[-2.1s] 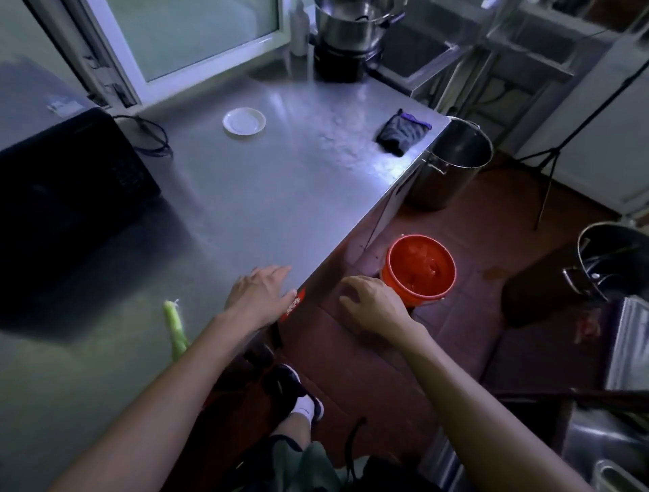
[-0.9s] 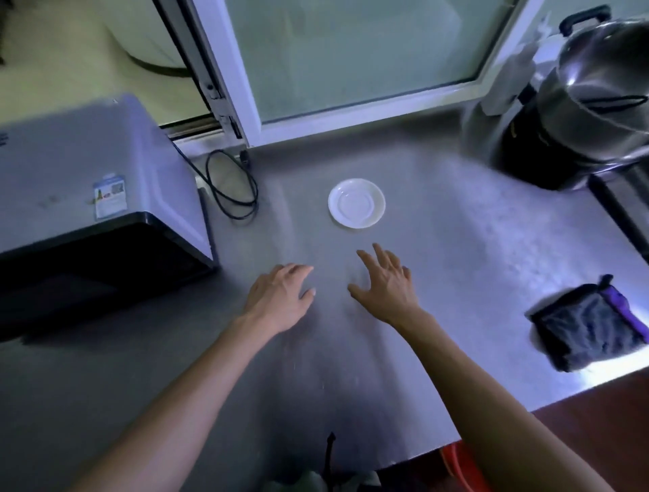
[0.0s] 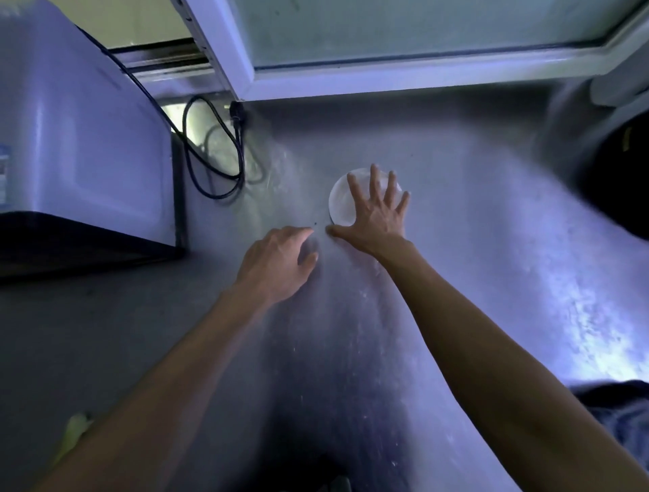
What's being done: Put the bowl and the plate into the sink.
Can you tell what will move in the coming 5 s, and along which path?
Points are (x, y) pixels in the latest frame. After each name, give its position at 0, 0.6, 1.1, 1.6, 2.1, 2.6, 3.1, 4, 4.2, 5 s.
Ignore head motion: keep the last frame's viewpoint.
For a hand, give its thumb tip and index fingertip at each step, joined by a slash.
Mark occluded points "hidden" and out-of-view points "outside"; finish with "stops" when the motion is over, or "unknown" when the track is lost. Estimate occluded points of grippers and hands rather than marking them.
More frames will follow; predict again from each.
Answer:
small white plate: (363, 201) (350, 248) (240, 364) outside outside (106, 433) (52, 439) outside outside outside
green vegetable stalk: (71, 438) (71, 438) (71, 438) (71, 438) (71, 438) (81, 440) (17, 453) outside outside outside
left hand: (314, 250)/(308, 226) (298, 291)/(291, 267) (179, 431)/(169, 389) outside outside (71, 473)/(60, 447) outside outside outside outside
right hand: (326, 228)/(353, 174) (317, 279)/(342, 221) (215, 416)/(221, 339) outside outside/(87, 479) outside/(86, 415) outside/(29, 419) outside outside outside

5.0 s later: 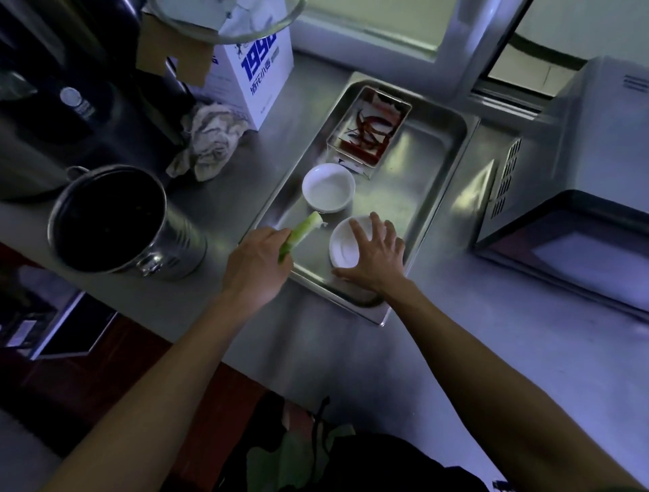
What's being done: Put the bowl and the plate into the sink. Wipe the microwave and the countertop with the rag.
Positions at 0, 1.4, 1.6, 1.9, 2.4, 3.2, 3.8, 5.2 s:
green vegetable stalk: (295, 236) (363, 241) (366, 245) (368, 246) (372, 240) (346, 244) stops
left hand: (285, 254)/(288, 237) (357, 241)/(361, 233) (359, 247)/(365, 237) (364, 247)/(368, 238) (360, 253)/(364, 240) (389, 290)/(401, 274) outside outside
right hand: (333, 273)/(354, 221) (382, 247)/(386, 221) (388, 251)/(388, 228) (389, 255)/(389, 233) (387, 261)/(393, 236) (407, 320)/(426, 307) outside outside

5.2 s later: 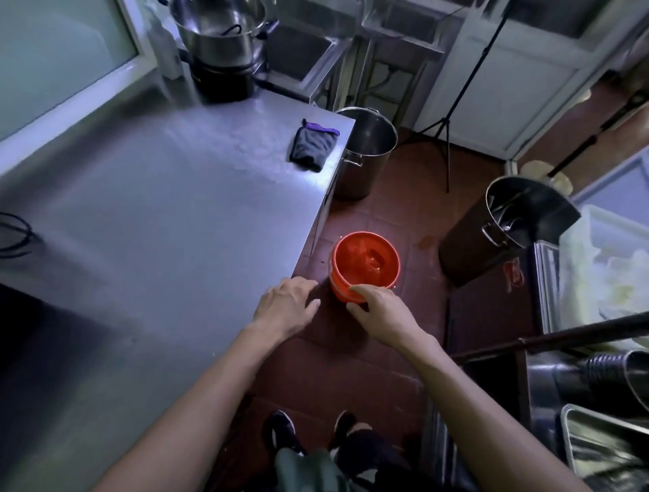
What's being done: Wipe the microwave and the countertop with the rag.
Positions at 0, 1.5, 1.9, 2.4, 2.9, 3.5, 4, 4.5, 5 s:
gray and purple rag: (313, 145) (313, 145) (308, 143) (322, 154) (326, 153) (223, 222) (88, 313) outside outside
left hand: (318, 298)/(315, 280) (325, 161)/(315, 145) (319, 164)/(314, 151) (325, 167)/(324, 160) (329, 170)/(328, 156) (235, 256)/(226, 235) (100, 367)/(84, 339) outside outside
right hand: (350, 306)/(350, 289) (338, 149)/(331, 133) (321, 150)/(312, 132) (339, 158)/(332, 155) (343, 154)/(337, 149) (250, 217)/(236, 210) (125, 298)/(101, 292) outside outside

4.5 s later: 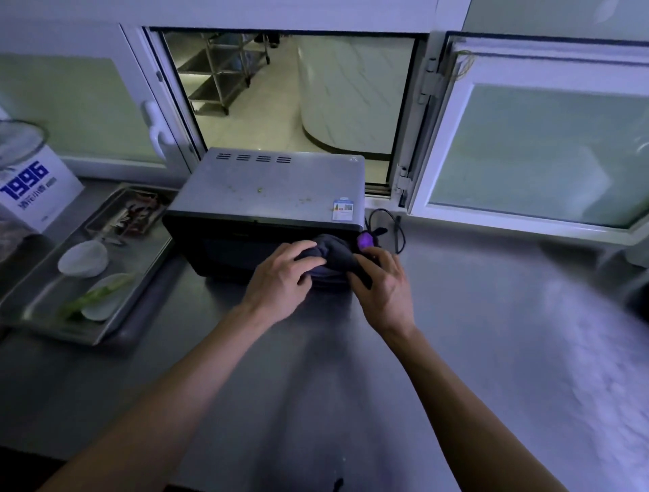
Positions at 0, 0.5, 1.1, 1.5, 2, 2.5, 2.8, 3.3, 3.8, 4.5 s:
gray and purple rag: (337, 256) (332, 203) (307, 205) (256, 192) (202, 185) (265, 193) (315, 200) (336, 196) (290, 179) (200, 183)
left hand: (304, 276)/(319, 260) (301, 218)/(316, 204) (254, 209)/(255, 198) (190, 204)/(194, 199) (152, 211)/(163, 203) (207, 211)/(215, 202) (263, 217)/(269, 207) (277, 216)/(282, 205) (223, 199)/(227, 195) (155, 208)/(158, 201)
right hand: (354, 275)/(359, 257) (344, 221)/(350, 206) (286, 214)/(302, 189) (234, 203)/(251, 180) (183, 200)/(199, 175) (244, 203)/(265, 182) (292, 210)/(314, 190) (316, 203)/(335, 184) (264, 186)/(285, 169) (173, 197)/(200, 176)

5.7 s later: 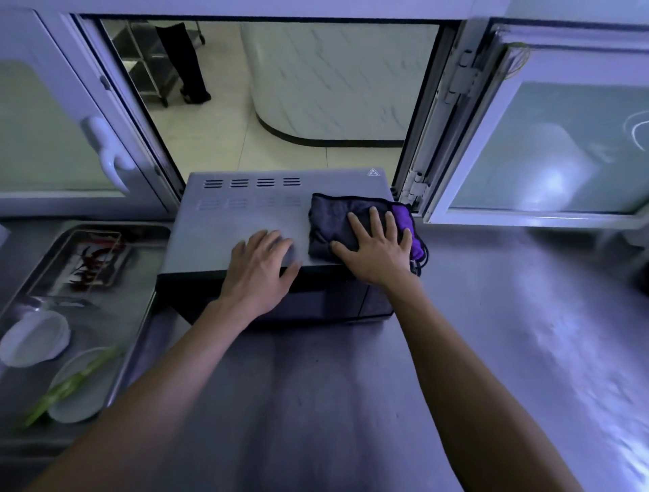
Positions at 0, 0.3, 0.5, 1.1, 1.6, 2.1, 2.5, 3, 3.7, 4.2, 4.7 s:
gray and purple rag: (363, 228) (358, 209) (352, 193) (300, 183) (219, 212) (269, 251) (356, 259) (361, 269) (278, 298) (347, 295) (391, 291)
left hand: (296, 262)/(286, 247) (294, 235)/(287, 226) (293, 220)/(289, 211) (226, 225)/(224, 224) (145, 250)/(147, 244) (199, 273)/(201, 262) (279, 294)/(277, 274) (284, 299)/(288, 268) (204, 286)/(222, 269) (298, 285)/(309, 264) (345, 287)/(354, 266)
right hand: (334, 242)/(353, 213) (329, 221)/(350, 193) (321, 203)/(341, 178) (268, 196)/(289, 171) (182, 233)/(207, 201) (242, 270)/(259, 237) (336, 278)/(349, 247) (334, 283)/(352, 262) (251, 292)/(291, 294) (331, 280)/(363, 292) (385, 278)/(411, 289)

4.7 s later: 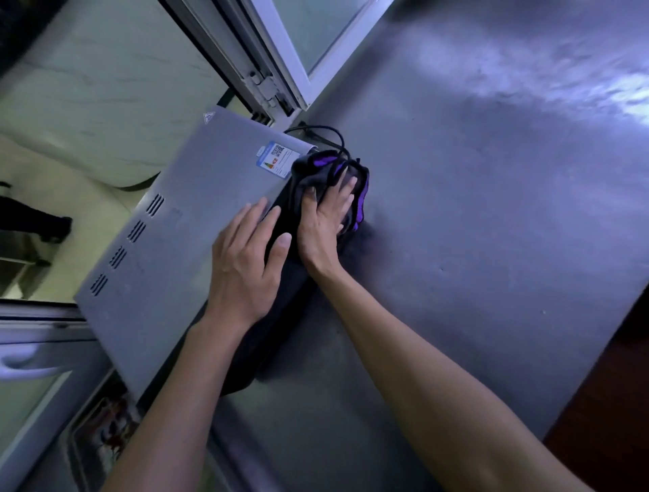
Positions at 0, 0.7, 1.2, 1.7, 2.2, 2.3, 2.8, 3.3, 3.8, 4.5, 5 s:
gray and purple rag: (330, 191) (235, 346) (230, 375) (301, 263) (331, 190) (333, 194) (307, 228) (307, 246) (332, 325) (342, 312) (333, 359)
left hand: (281, 234)/(273, 208) (154, 373)/(169, 344) (152, 406)/(157, 364) (242, 308)/(234, 273) (291, 244)/(280, 219) (292, 255)/(284, 230) (278, 304)/(262, 279) (281, 284)/(268, 276) (310, 322)/(303, 307) (310, 324)/(302, 314) (302, 398)/(293, 388)
right hand: (311, 187)/(342, 170) (198, 366)/(245, 330) (195, 385)/(235, 361) (270, 270)/(285, 251) (311, 198)/(340, 174) (311, 204)/(338, 178) (313, 258)/(306, 201) (334, 280)/(292, 225) (356, 322)/(335, 283) (360, 327)/(350, 296) (360, 371)/(350, 352)

